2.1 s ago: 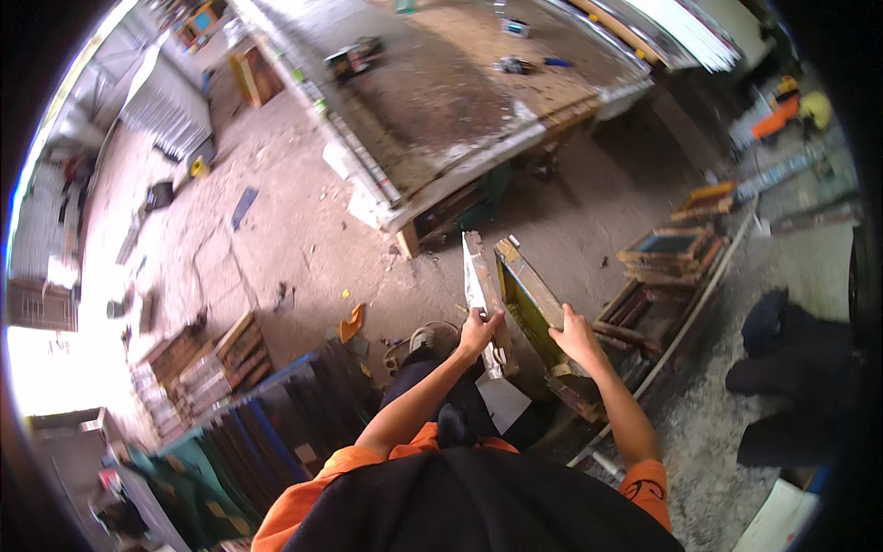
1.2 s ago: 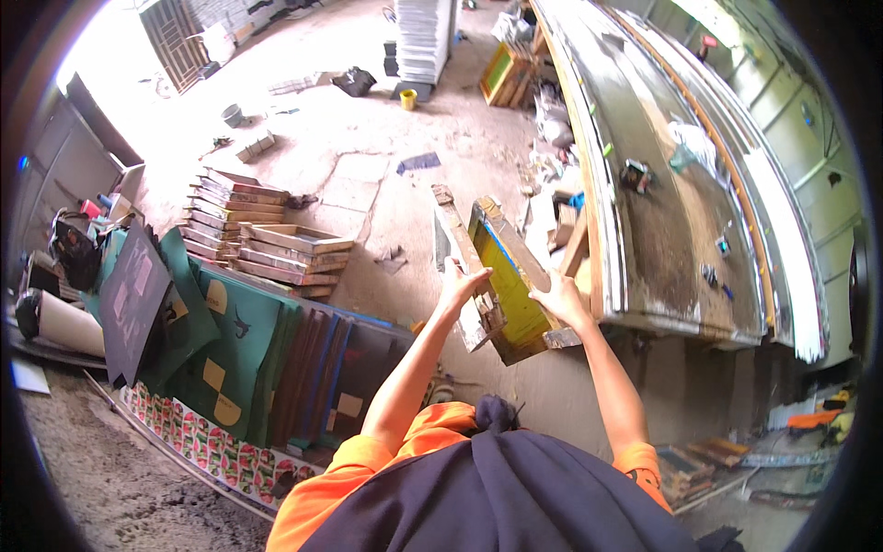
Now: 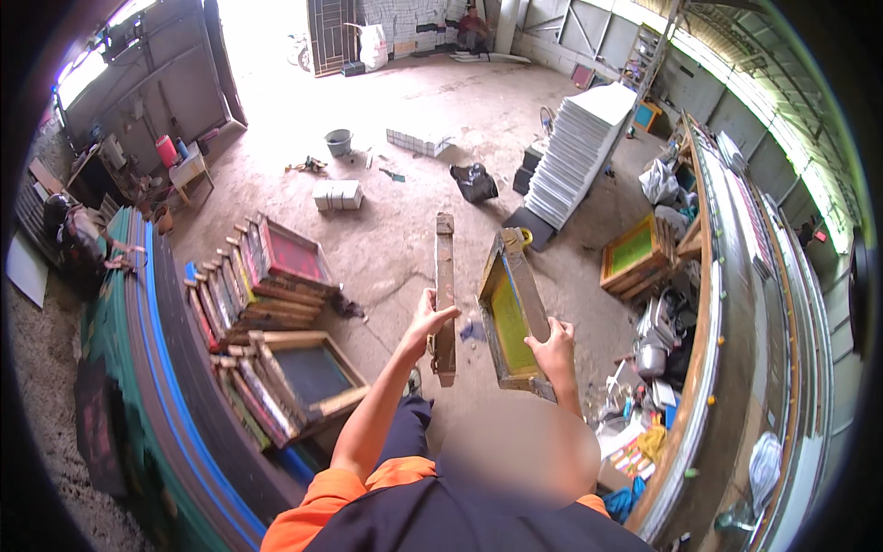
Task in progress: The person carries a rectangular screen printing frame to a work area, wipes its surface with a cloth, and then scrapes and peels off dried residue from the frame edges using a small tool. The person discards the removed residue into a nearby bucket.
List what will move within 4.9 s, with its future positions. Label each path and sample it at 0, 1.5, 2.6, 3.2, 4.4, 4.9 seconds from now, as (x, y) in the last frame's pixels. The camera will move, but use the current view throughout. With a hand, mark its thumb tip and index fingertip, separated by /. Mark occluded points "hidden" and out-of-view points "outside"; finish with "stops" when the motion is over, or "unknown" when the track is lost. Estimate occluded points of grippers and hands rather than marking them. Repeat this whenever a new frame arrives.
white-edged screen printing frame: (443, 298) (452, 82) (482, 124) (477, 111) (401, 49) (397, 60)
wooden frame with yellow-green mesh: (515, 315) (480, 112) (516, 184) (525, 187) stops
left hand: (458, 310)/(444, 297) (453, 100)/(450, 97) (475, 139)/(473, 136) (474, 126)/(470, 126) (398, 52)/(397, 51) (385, 61)/(383, 66)
right hand: (527, 340)/(549, 319) (484, 101)/(496, 99) (521, 179)/(530, 177) (505, 139)/(512, 136) (419, 56)/(423, 58) (443, 63)/(445, 70)

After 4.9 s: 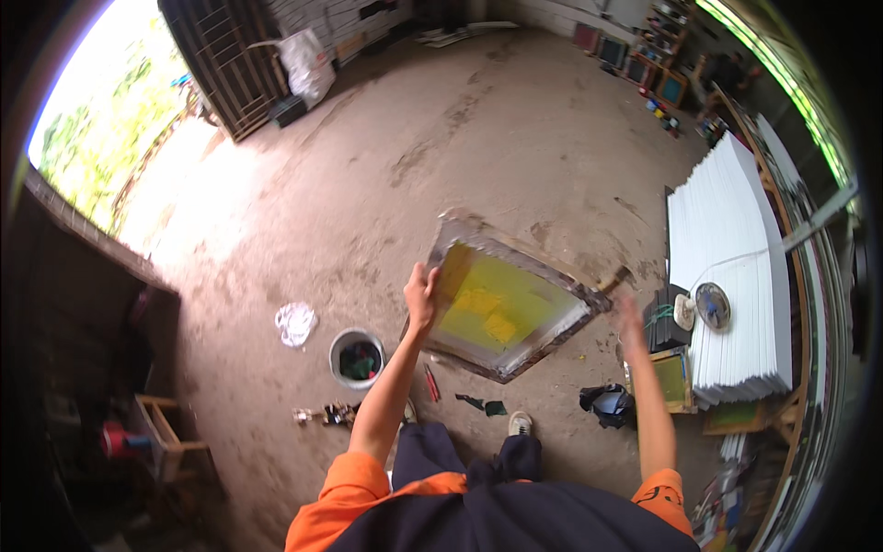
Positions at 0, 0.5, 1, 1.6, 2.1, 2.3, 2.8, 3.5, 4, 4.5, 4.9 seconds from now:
white-edged screen printing frame: (502, 301) (494, 314) (493, 349) (487, 337) stops
dark green cloth scraps: (484, 404) (484, 404) (484, 404) (484, 404) (484, 404) (484, 404) (478, 405) (477, 367) (378, 360) (334, 407) (332, 413)
left hand: (435, 267)/(428, 270) (441, 276)/(437, 280) (456, 347)/(449, 337) (458, 336)/(451, 328) (445, 341)/(445, 330) (447, 349)/(449, 344) (466, 406)/(469, 396) (464, 372)/(462, 366) (378, 363)/(373, 360) (337, 415)/(323, 410) (354, 391)/(344, 381)
right hand: (628, 296)/(615, 290) (549, 341)/(551, 339) (530, 364)/(533, 365) (520, 348)/(526, 350) (518, 352)/(525, 347) (513, 360)/(515, 355) (488, 410)/(491, 402) (488, 367)/(491, 365) (380, 364)/(381, 357) (347, 406)/(339, 401) (369, 354)/(367, 351)

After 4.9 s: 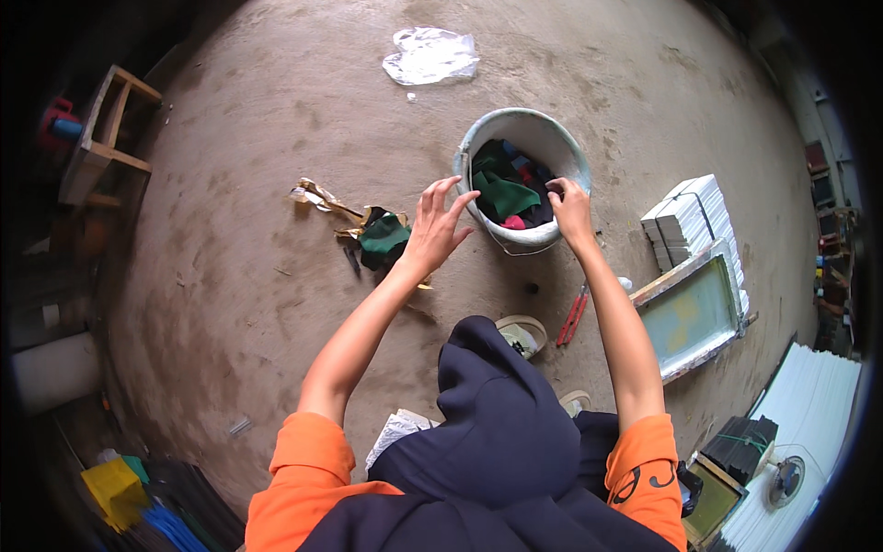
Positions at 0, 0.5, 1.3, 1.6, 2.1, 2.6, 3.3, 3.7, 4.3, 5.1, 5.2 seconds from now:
green wiping cloth: (505, 193) (520, 197) (688, 377) (666, 363) (680, 280) (722, 295) (678, 285) (691, 339) (652, 291) (662, 366) (652, 369)
left hand: (470, 229)/(476, 195) (500, 255)/(499, 232) (684, 349)/(694, 337) (655, 315)/(660, 301) (632, 288)/(649, 267) (631, 286)/(650, 265) (630, 286)/(648, 264) (629, 287)/(647, 266) stops
right hand: (547, 193)/(547, 185) (540, 201)/(547, 194) (689, 364)/(686, 347) (667, 358)/(663, 353) (662, 294)/(674, 275) (699, 296)/(713, 285) (652, 294)/(673, 279) (662, 328)/(684, 328) (639, 309)/(646, 292) (642, 380)/(655, 363) (635, 382)/(646, 367)

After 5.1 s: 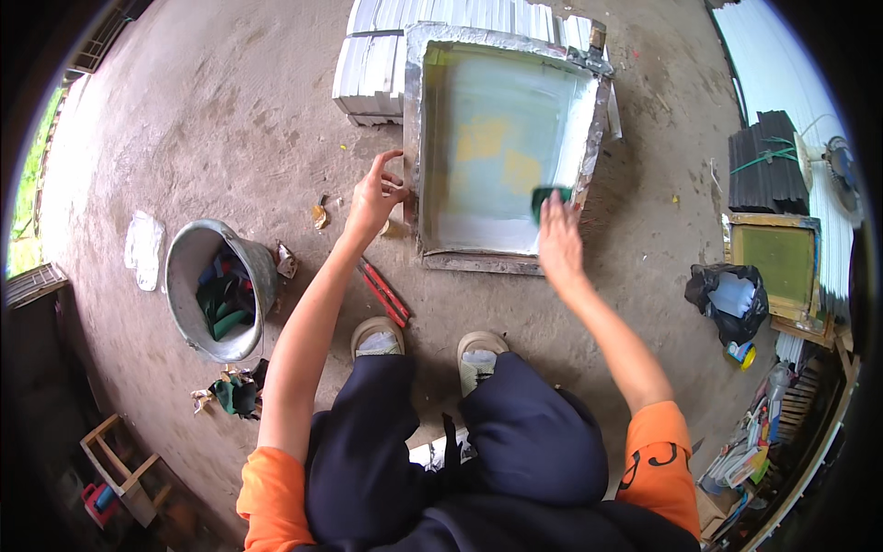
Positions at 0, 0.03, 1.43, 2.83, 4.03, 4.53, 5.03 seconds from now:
green wiping cloth: (550, 204) (543, 219) (358, 285) (358, 285) (358, 285) (342, 291) (345, 297)
left hand: (403, 195)/(396, 155) (403, 196)/(397, 157) (424, 260)/(396, 212) (405, 242)/(400, 218) (413, 234)/(405, 229) (385, 288)/(383, 270) (336, 294)/(337, 287)
right hand: (551, 234)/(545, 203) (545, 246)/(541, 218) (436, 244)/(434, 234) (412, 249)/(425, 228) (421, 267)/(424, 252) (451, 221)/(447, 205) (389, 292)/(378, 273)

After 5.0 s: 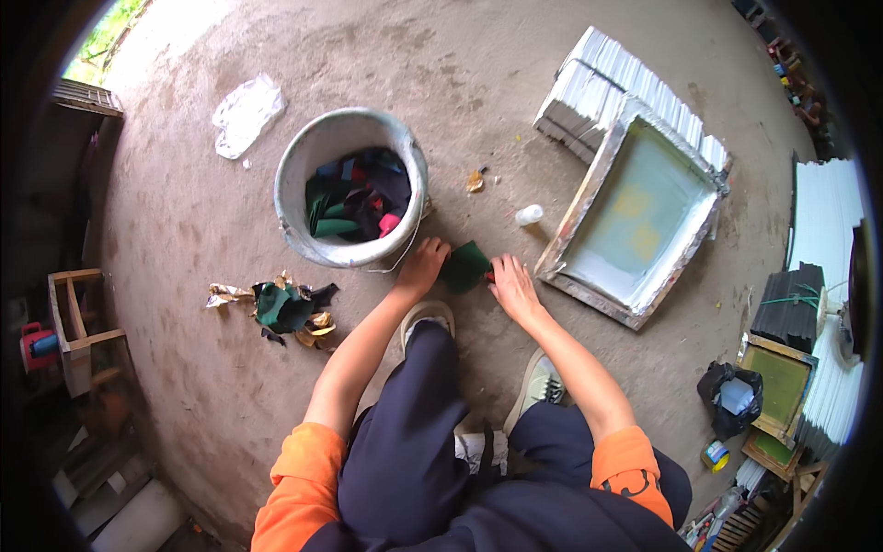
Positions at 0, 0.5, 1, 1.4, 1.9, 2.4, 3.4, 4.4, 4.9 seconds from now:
red utility knife: (490, 276) (527, 278) (530, 309) (520, 307) (523, 300) (524, 300) (518, 294) (497, 282) (497, 282)
left hand: (445, 261)/(450, 255) (467, 272)/(471, 263) (514, 260)/(522, 247) (519, 266)/(533, 254) (526, 266)/(543, 253) (525, 267)/(543, 253) (530, 278)/(526, 273) (530, 275)/(541, 260) (557, 271)/(553, 261)
right hand: (498, 283)/(498, 261) (517, 296)/(536, 280) (529, 292)/(545, 284) (524, 294)/(532, 294) (529, 282)/(536, 282) (527, 281)/(535, 280) (514, 287)/(520, 282) (547, 284)/(551, 271) (564, 274)/(572, 270)

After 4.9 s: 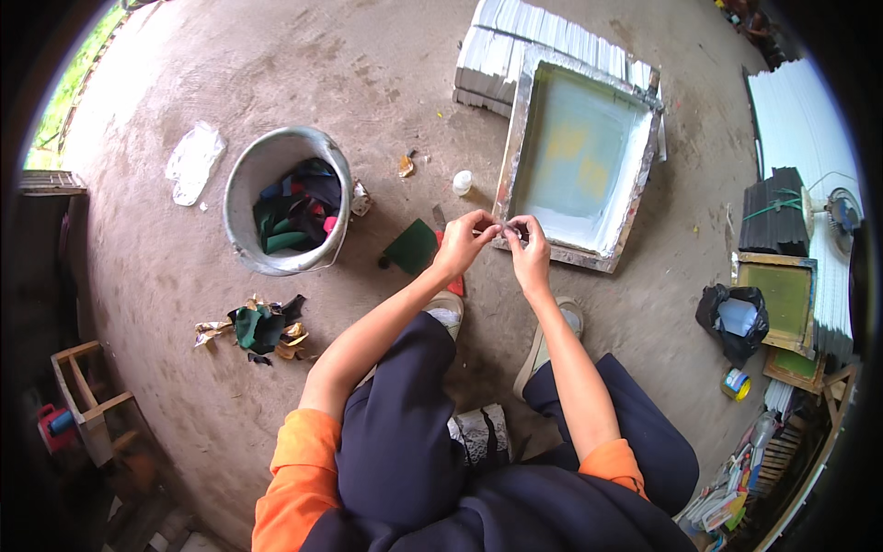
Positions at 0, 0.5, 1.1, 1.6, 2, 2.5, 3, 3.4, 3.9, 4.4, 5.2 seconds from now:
left hand: (497, 228)/(492, 220) (449, 208)/(439, 200) (429, 208)/(419, 191) (456, 225)/(453, 211) (494, 240)/(481, 203) (493, 239)/(479, 201) (489, 244)/(480, 210) (491, 242)/(482, 210) (490, 243)/(480, 209) (493, 242)/(479, 209) (491, 233)/(482, 211)
right hand: (507, 230)/(513, 223) (532, 179)/(569, 144) (535, 233)/(533, 216) (512, 233)/(513, 226) (511, 232)/(514, 228) (566, 179)/(560, 185) (506, 244)/(511, 218) (505, 232)/(509, 225) (503, 238)/(502, 230) (500, 230)/(505, 230) (502, 242)/(509, 228)

